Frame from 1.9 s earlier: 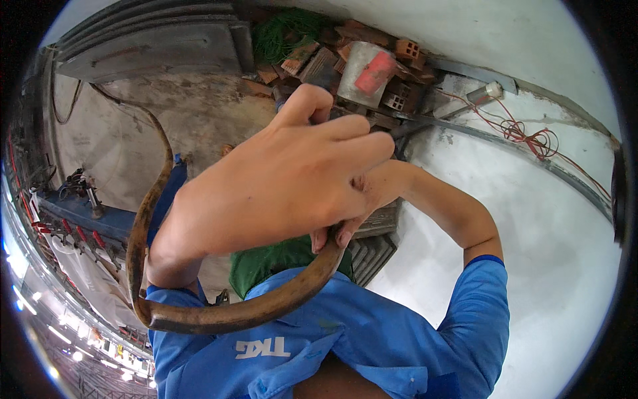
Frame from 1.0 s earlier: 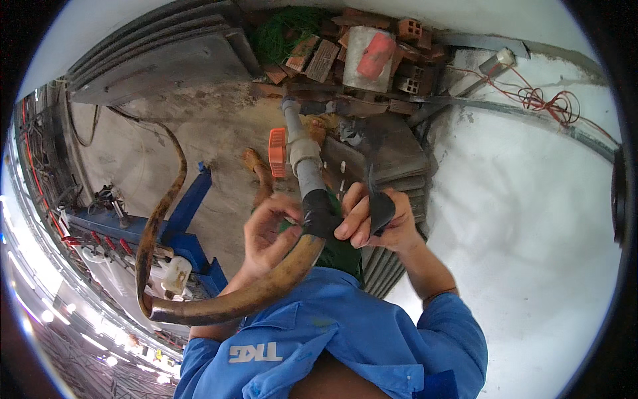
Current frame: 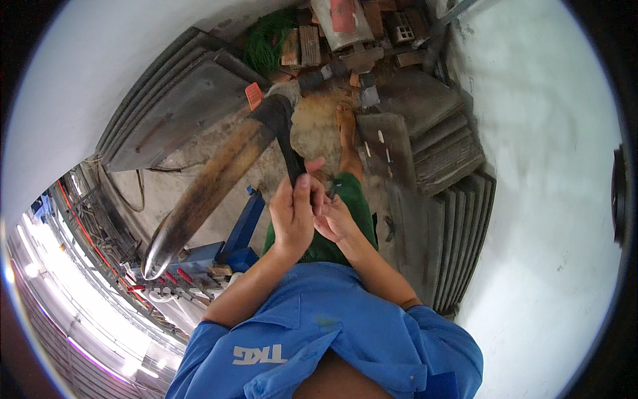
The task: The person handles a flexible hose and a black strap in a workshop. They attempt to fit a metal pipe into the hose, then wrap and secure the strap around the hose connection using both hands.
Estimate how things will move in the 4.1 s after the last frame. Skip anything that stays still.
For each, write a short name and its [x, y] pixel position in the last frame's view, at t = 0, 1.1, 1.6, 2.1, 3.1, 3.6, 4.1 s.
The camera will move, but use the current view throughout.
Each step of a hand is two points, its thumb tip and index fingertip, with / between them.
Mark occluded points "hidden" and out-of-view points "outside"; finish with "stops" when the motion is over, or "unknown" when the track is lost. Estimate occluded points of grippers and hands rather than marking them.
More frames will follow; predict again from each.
black rubber strap: [294, 165] [270, 95] [284, 88] [286, 103] [345, 52] [340, 43] [353, 65]
left hand: [302, 177]/[317, 164] [243, 106]/[247, 93] [271, 81]/[270, 68] [281, 86]/[275, 70] [268, 123]/[273, 95] [293, 93]/[298, 85] [316, 82]/[317, 89]
right hand: [317, 207]/[308, 186] [256, 70]/[274, 88] [238, 36]/[229, 65] [252, 44]/[255, 57] outside outside outside/[439, 26]

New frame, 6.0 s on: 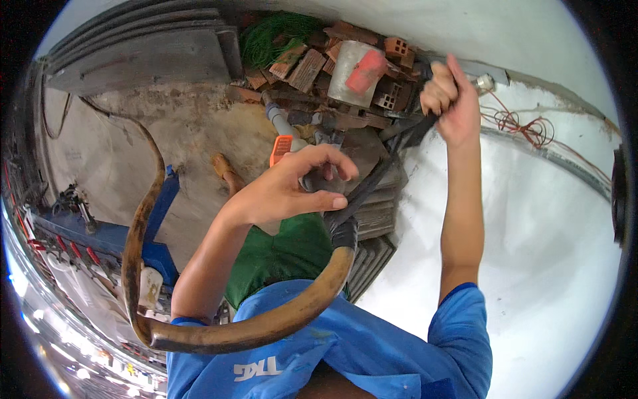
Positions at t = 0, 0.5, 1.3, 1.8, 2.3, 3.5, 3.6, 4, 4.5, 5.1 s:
black rubber strap: [377, 175] [333, 217] [246, 269] [255, 191] [281, 182] [375, 178] [373, 176] [289, 166] [319, 179] [353, 226]
left hand: [343, 205]/[345, 193] [282, 204]/[290, 191] [228, 239]/[246, 253] [209, 134]/[192, 174] [291, 109]/[242, 120] [328, 210]/[330, 197] [328, 208]/[325, 203] [280, 199]/[290, 205] [314, 204]/[318, 206] [323, 183]/[324, 173]
right hand: [452, 53]/[458, 83] [407, 225]/[395, 243] [261, 260]/[239, 255] [349, 164]/[331, 149] [256, 162]/[264, 153] [433, 151]/[421, 138] [436, 152]/[423, 139] [298, 97]/[271, 92] [315, 91]/[294, 87] [399, 262]/[397, 254]

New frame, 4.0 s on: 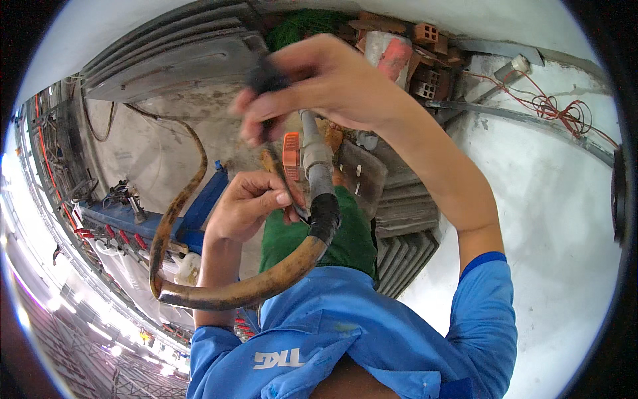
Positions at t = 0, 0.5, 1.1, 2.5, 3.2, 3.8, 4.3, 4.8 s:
black rubber strap: [279, 170] [299, 181] [367, 224] [278, 190] [367, 149] [341, 232] [321, 200] [321, 197]
left hand: [282, 197]/[294, 203] [309, 202]/[316, 204] [327, 182]/[331, 172] [272, 154]/[275, 142] [294, 112]/[291, 69] [302, 224]/[310, 218] [311, 231]/[310, 225] [299, 222]/[296, 220]
right hand: [264, 113]/[248, 110] [267, 108]/[259, 105] [413, 264]/[412, 255] [327, 168]/[319, 157] [371, 200]/[358, 194] [337, 258]/[339, 248] [292, 233]/[291, 229] [318, 211]/[307, 202]

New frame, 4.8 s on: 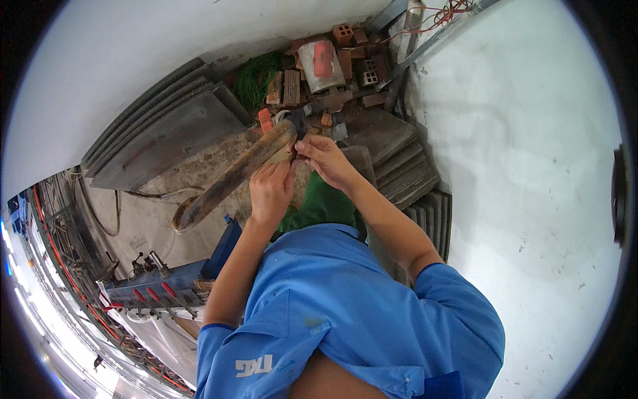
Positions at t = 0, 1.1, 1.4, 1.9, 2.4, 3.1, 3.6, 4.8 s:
black rubber strap: [298, 138] [282, 96] [286, 106] [292, 100] [317, 118] [320, 124] [292, 149] [297, 138]
left hand: [290, 167]/[288, 167] [280, 118]/[287, 109] [281, 118]/[289, 105] [285, 110]/[300, 96] [296, 144]/[289, 115] [301, 143]/[291, 119] [296, 137]/[284, 109] [296, 156]/[294, 148]
right hand: [299, 146]/[290, 148] [288, 91]/[275, 96] [291, 88]/[263, 102] [303, 80]/[301, 81] [350, 119]/[342, 113] [354, 134]/[350, 124] [298, 176]/[301, 159] [293, 178]/[299, 166]

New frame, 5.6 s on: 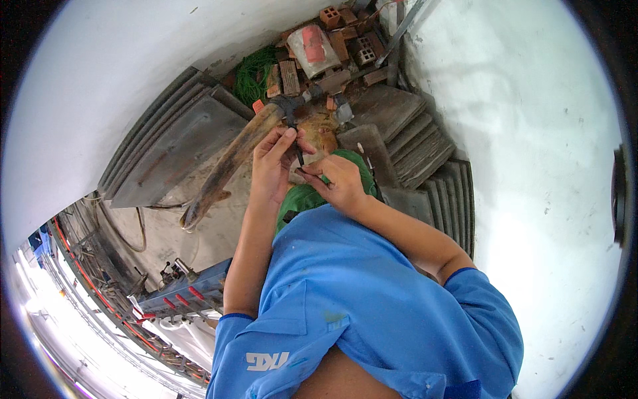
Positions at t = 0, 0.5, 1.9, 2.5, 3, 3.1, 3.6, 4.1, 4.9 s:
black rubber strap: [297, 148] [292, 129] [275, 121] [273, 135] [284, 113] [283, 113] [242, 127] [251, 115] [288, 129]
left hand: [290, 131]/[299, 132] [288, 134]/[291, 133] [272, 138]/[276, 118] [268, 150]/[271, 140] [280, 135]/[279, 126] [279, 135]/[278, 127] [262, 140]/[252, 133] [261, 137]/[256, 132] [277, 143]/[273, 134]
right hand: [304, 176]/[308, 170] [301, 166]/[300, 157] [267, 126]/[273, 134] [265, 146]/[268, 148] [249, 152]/[253, 150] [246, 151]/[249, 149] [224, 129]/[221, 125] [253, 107]/[248, 104] [244, 110]/[248, 107]

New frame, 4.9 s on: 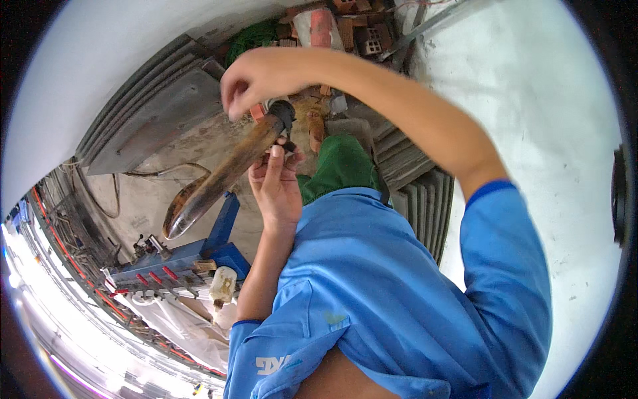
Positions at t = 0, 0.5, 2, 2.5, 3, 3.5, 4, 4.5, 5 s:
black rubber strap: [286, 138] [277, 144] [271, 152] [287, 118] [265, 95] [282, 115] [246, 95] [243, 92] [241, 88]
left hand: [271, 152]/[269, 140] [269, 153]/[267, 145] [269, 166]/[267, 156] [252, 150]/[257, 139] [251, 85]/[255, 81] [271, 110]/[272, 112] [231, 83]/[236, 80] [176, 243]/[190, 229] [237, 104]/[246, 102]
right hand: [240, 109]/[244, 104] [283, 139]/[278, 136] [281, 148]/[276, 146] [287, 139]/[284, 140] [283, 130]/[277, 129] [277, 136]/[276, 135] [258, 107]/[264, 92] [236, 102]/[240, 100] [243, 95]/[247, 86]

